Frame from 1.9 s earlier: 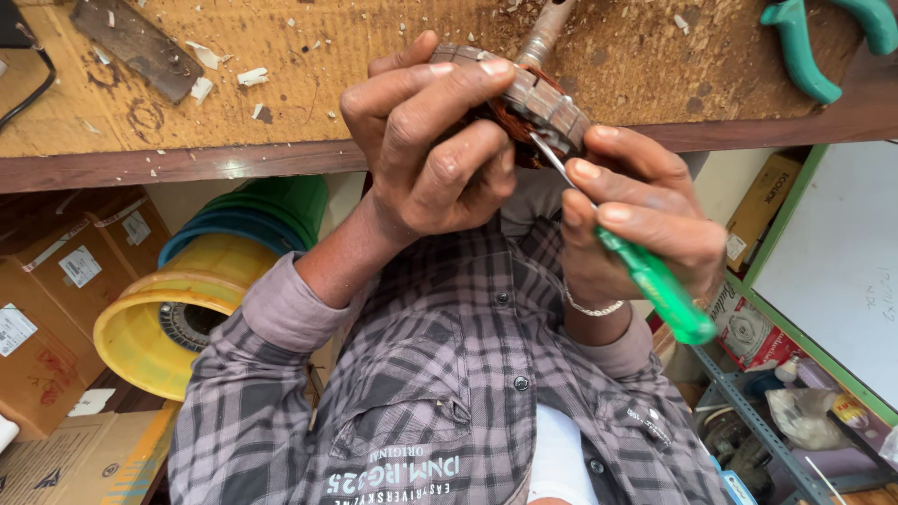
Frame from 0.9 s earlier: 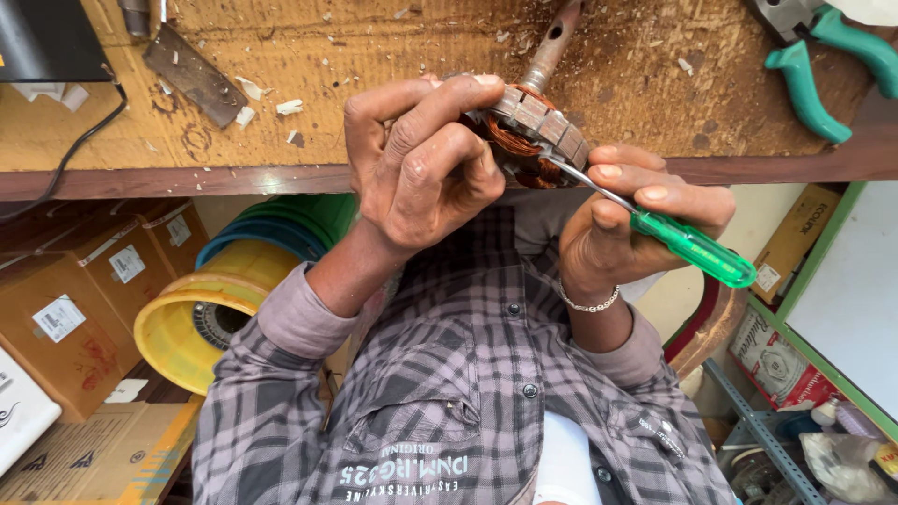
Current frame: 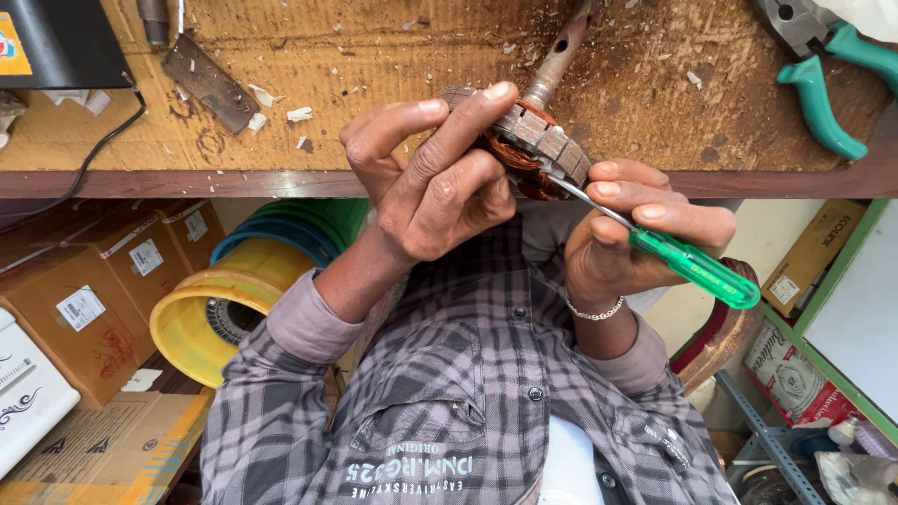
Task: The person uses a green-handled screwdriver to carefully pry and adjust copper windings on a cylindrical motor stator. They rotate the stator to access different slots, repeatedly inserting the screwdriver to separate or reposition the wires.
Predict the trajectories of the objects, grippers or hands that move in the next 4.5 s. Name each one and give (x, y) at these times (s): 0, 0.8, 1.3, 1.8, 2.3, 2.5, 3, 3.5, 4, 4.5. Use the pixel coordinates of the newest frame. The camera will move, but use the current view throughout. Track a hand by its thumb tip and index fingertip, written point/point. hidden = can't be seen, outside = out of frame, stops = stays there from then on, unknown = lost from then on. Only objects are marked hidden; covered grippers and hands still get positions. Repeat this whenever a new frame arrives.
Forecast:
green-handled screwdriver: (654, 243) (655, 248) (644, 254) (624, 263) (593, 287) (608, 283) (648, 252) (618, 280) (651, 258) (672, 268)
motor stator with copper windings: (516, 140) (520, 149) (509, 149) (506, 157) (513, 172) (527, 177) (517, 180) (529, 165) (531, 168) (540, 189)
left hand: (519, 162)/(487, 161) (509, 185)/(476, 169) (508, 171)/(477, 165) (501, 178)/(481, 175) (496, 187)/(484, 189) (488, 195)/(485, 201) (504, 201)/(459, 163) (518, 173)/(473, 132) (515, 176)/(485, 141) (522, 194)/(466, 167)
right hand: (610, 226)/(662, 211) (612, 234)/(660, 216) (587, 239)/(642, 212) (563, 232)/(625, 214) (546, 237)/(595, 240) (559, 233)/(609, 225) (571, 215)/(615, 197) (549, 227)/(602, 222) (565, 202)/(620, 198) (613, 249)/(657, 221)

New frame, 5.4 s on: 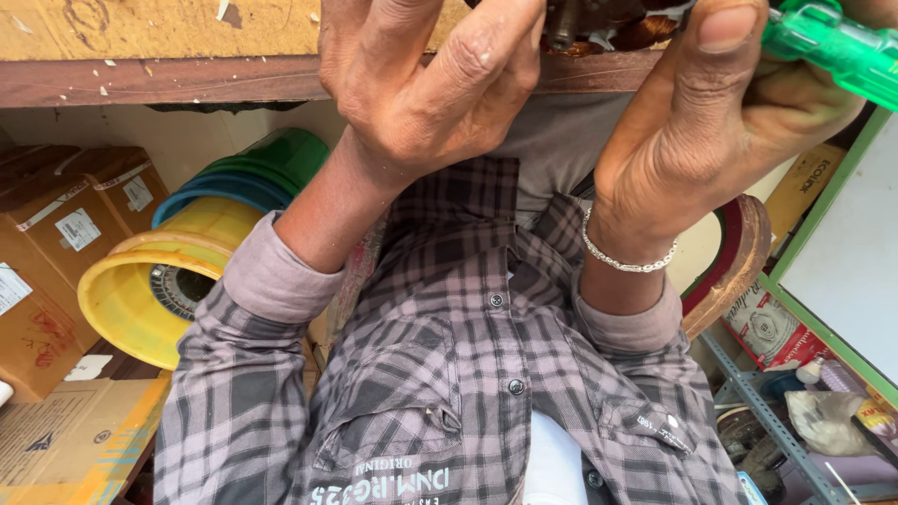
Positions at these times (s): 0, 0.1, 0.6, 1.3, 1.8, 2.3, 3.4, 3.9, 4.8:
green-handled screwdriver: (814, 36) (812, 33) (807, 40) (802, 12) (782, 31) (796, 0) outside outside (845, 8)
motor stator with copper windings: (596, 14) (597, 13) (592, 9) outside outside outside outside stops
left hand: (518, 9)/outside (509, 13)/outside (502, 9)/outside (497, 33)/(536, 1) (502, 15)/outside (540, 29)/outside outside outside outside
right hand: (708, 23)/(762, 7) (707, 24)/(765, 4) (707, 27)/outside outside (672, 9)/outside outside (758, 9)/(782, 38) (756, 24)/(794, 31) (752, 36)/(827, 15)

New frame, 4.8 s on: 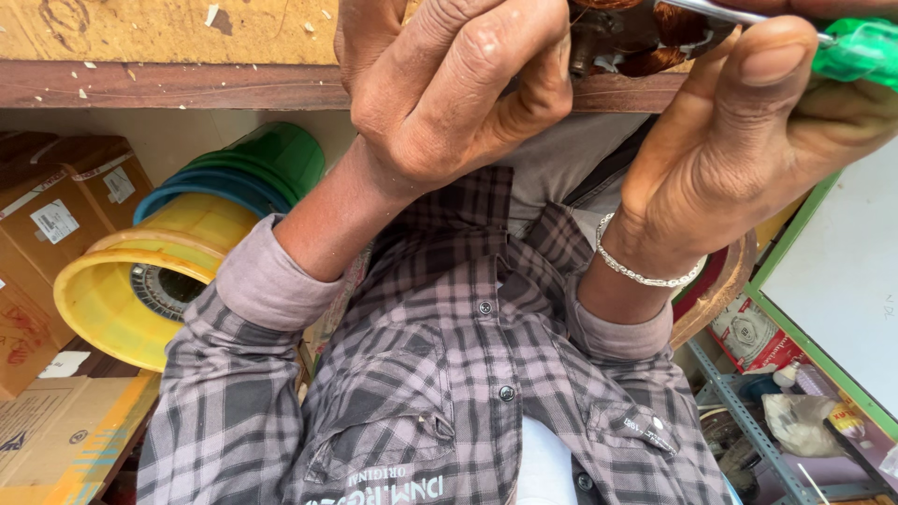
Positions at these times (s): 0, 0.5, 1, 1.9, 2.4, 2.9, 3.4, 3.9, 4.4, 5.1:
green-handled screwdriver: (849, 49) (831, 52) (825, 54) (728, 154) (874, 78) (858, 92) (832, 97) (846, 94) (855, 95) (833, 96)
motor stator with copper windings: (629, 27) (618, 23) (608, 23) (596, 22) (604, 15) (612, 7) outside outside outside outside
left hand: (534, 8)/(552, 6) (533, 16)/(547, 19) (523, 30)/(546, 27) (522, 39)/(537, 17) unknown
right hand: (756, 72)/(829, 54) (720, 22)/(764, 9) (731, 45)/(779, 8) (621, 99)/(715, 49) (798, 77)/(818, 32) (764, 91)/(806, 36) (749, 73)/(807, 26) (761, 57)/(810, 24) (767, 63)/(806, 26) (757, 73)/(798, 33)

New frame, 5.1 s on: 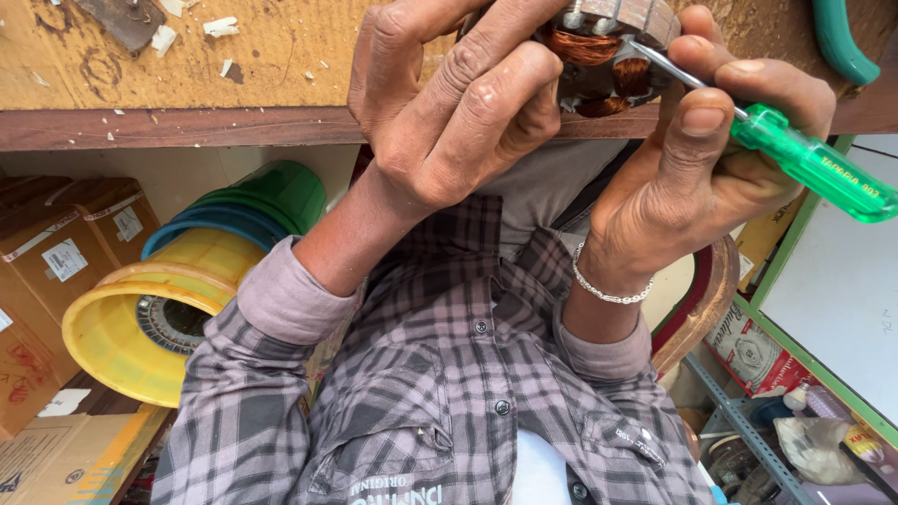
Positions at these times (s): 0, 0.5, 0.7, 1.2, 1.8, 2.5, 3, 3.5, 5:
green-handled screwdriver: (768, 132) (766, 135) (763, 135) (763, 142) (738, 145) (775, 90) (830, 108) (792, 126) (806, 127)
left hand: (562, 48)/(541, 53) (554, 53)/(539, 55) (553, 50)/(539, 53) (556, 52)/(540, 57) (544, 60)/(549, 51) (535, 50)/(542, 57) (534, 65)/(555, 56) (535, 54)/(558, 52) (546, 55)/(542, 55)
right hand: (703, 115)/(736, 80) (700, 118)/(740, 81) (701, 118)/(739, 82) (706, 122)/(741, 86) (651, 116)/(716, 83) (668, 74)/(725, 38) (757, 107)/(787, 62) (714, 116)/(758, 76) (726, 122)/(770, 71)

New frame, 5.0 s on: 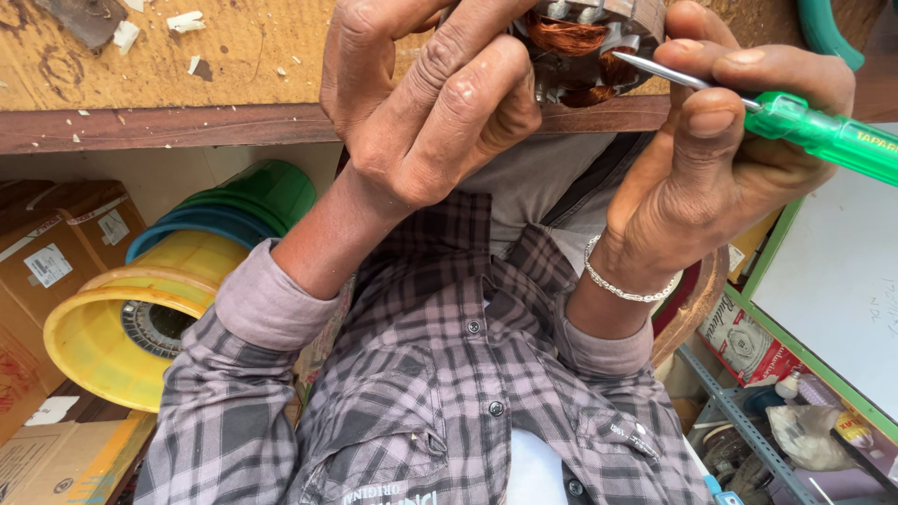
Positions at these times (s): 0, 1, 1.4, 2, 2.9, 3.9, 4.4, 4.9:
green-handled screwdriver: (782, 118) (751, 101) (727, 155) (728, 138) (717, 161) (688, 153) (684, 154) (694, 158)
motor stator with copper windings: (577, 39) (568, 38) (563, 32) (557, 29) (561, 38) (562, 46) (563, 53) (557, 52)
left hand: (516, 48)/(510, 48) (501, 38)/(513, 50) (495, 35)/(510, 53) (527, 76)/(518, 52) (510, 71)/(522, 49) (517, 70)/(503, 79) (510, 70)/(516, 73) (512, 67)/(526, 50)
right hand: (699, 114)/(745, 60) (647, 84)/(704, 40) (622, 101)/(667, 71) (647, 93)/(713, 67) (631, 107)/(688, 86) (623, 119)/(655, 99) (637, 140)/(661, 105) (617, 119)/(667, 81)

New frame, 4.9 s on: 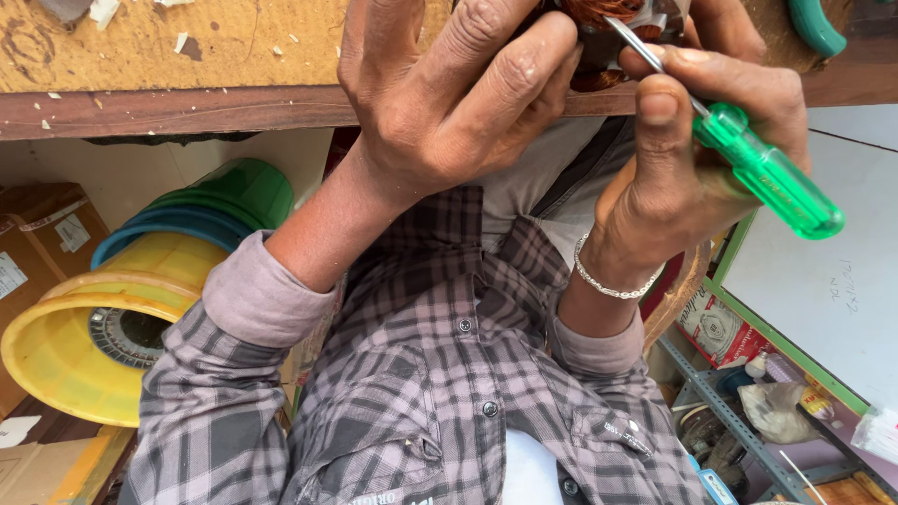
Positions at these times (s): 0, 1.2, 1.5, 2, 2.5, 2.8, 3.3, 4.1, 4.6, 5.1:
green-handled screwdriver: (727, 132) (757, 121) (754, 117) (783, 141) (782, 149) (792, 149) (785, 146) (780, 115) (774, 112) (818, 123)
motor stator with copper windings: (589, 25) (599, 39) (598, 41) (602, 41) (600, 38) (597, 39) (594, 42) (593, 42) (593, 41) (602, 42)
left hand: (539, 42)/(559, 22) (533, 42)/(564, 28) (536, 47)/(565, 30) (531, 41)/(573, 22) (528, 44)/(573, 29) (519, 40)/(559, 29) (526, 44)/(571, 28) (526, 47)/(557, 39) (529, 46)/(555, 35) (538, 53)/(554, 27)
right hand: (651, 93)/(695, 56) (681, 91)/(717, 54) (675, 74)/(713, 50) (716, 115)/(743, 72) (722, 129)/(753, 85) (730, 129)/(766, 84) (721, 126)/(756, 76) (690, 80)/(734, 49) (687, 74)/(728, 47) (728, 98)/(762, 54)

